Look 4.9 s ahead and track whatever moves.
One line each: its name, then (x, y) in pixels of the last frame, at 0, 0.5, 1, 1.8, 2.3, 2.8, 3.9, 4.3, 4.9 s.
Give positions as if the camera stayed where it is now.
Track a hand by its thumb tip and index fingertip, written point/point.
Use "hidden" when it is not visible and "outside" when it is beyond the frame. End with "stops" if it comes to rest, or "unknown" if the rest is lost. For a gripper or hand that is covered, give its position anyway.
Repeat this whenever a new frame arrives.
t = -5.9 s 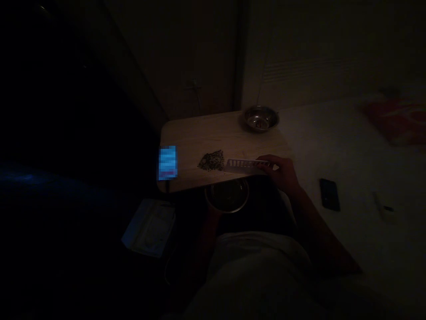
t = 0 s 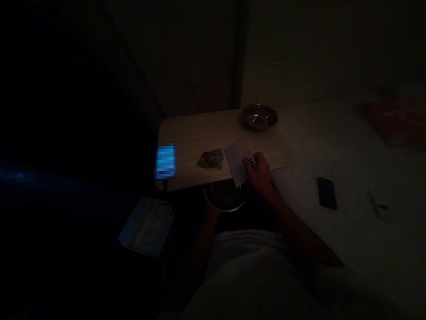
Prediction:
white slotted plastic scraper: (240, 162) (244, 161) (251, 159) (247, 158) (246, 155) (238, 161) (239, 158) (242, 161) (243, 163)
right hand: (246, 161)/(251, 161) (249, 160)/(254, 161) (256, 158)/(262, 159) (252, 156)/(258, 157) (253, 154)/(259, 154) (247, 157)/(246, 156) (247, 155)/(245, 153) (250, 157)/(249, 155) (249, 158)/(248, 156)

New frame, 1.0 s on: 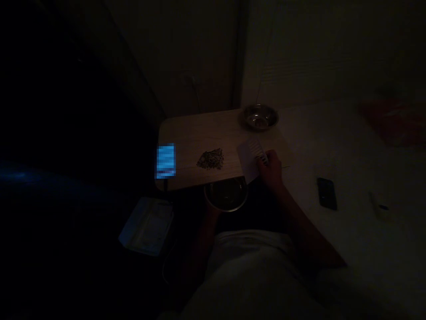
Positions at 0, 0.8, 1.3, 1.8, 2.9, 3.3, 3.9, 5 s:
white slotted plastic scraper: (252, 159) (248, 158) (247, 154) (239, 160) (240, 158) (243, 161) (244, 162) (183, 196)
right hand: (257, 158)/(263, 158) (254, 156)/(259, 156) (254, 154)/(260, 154) (248, 157)/(247, 155) (249, 155)/(246, 153) (251, 157)/(250, 155) (250, 158)/(249, 156) (189, 173)/(180, 160)

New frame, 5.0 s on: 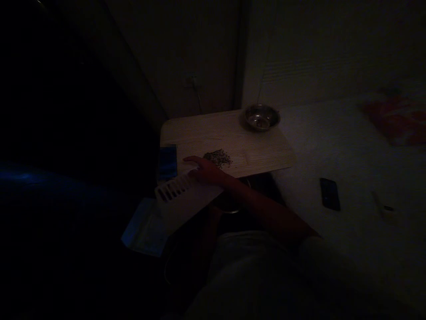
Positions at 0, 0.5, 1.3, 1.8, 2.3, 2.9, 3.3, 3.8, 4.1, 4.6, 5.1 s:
white slotted plastic scraper: (185, 197) (174, 197) (249, 167) (246, 164) (240, 170) (246, 166) (242, 166) stops
right hand: (190, 175)/(182, 161) (171, 177)/(168, 164) (260, 159)/(262, 160) (258, 156)/(259, 156) (251, 161)/(253, 162) (258, 157)/(259, 158) (252, 159)/(253, 159) stops

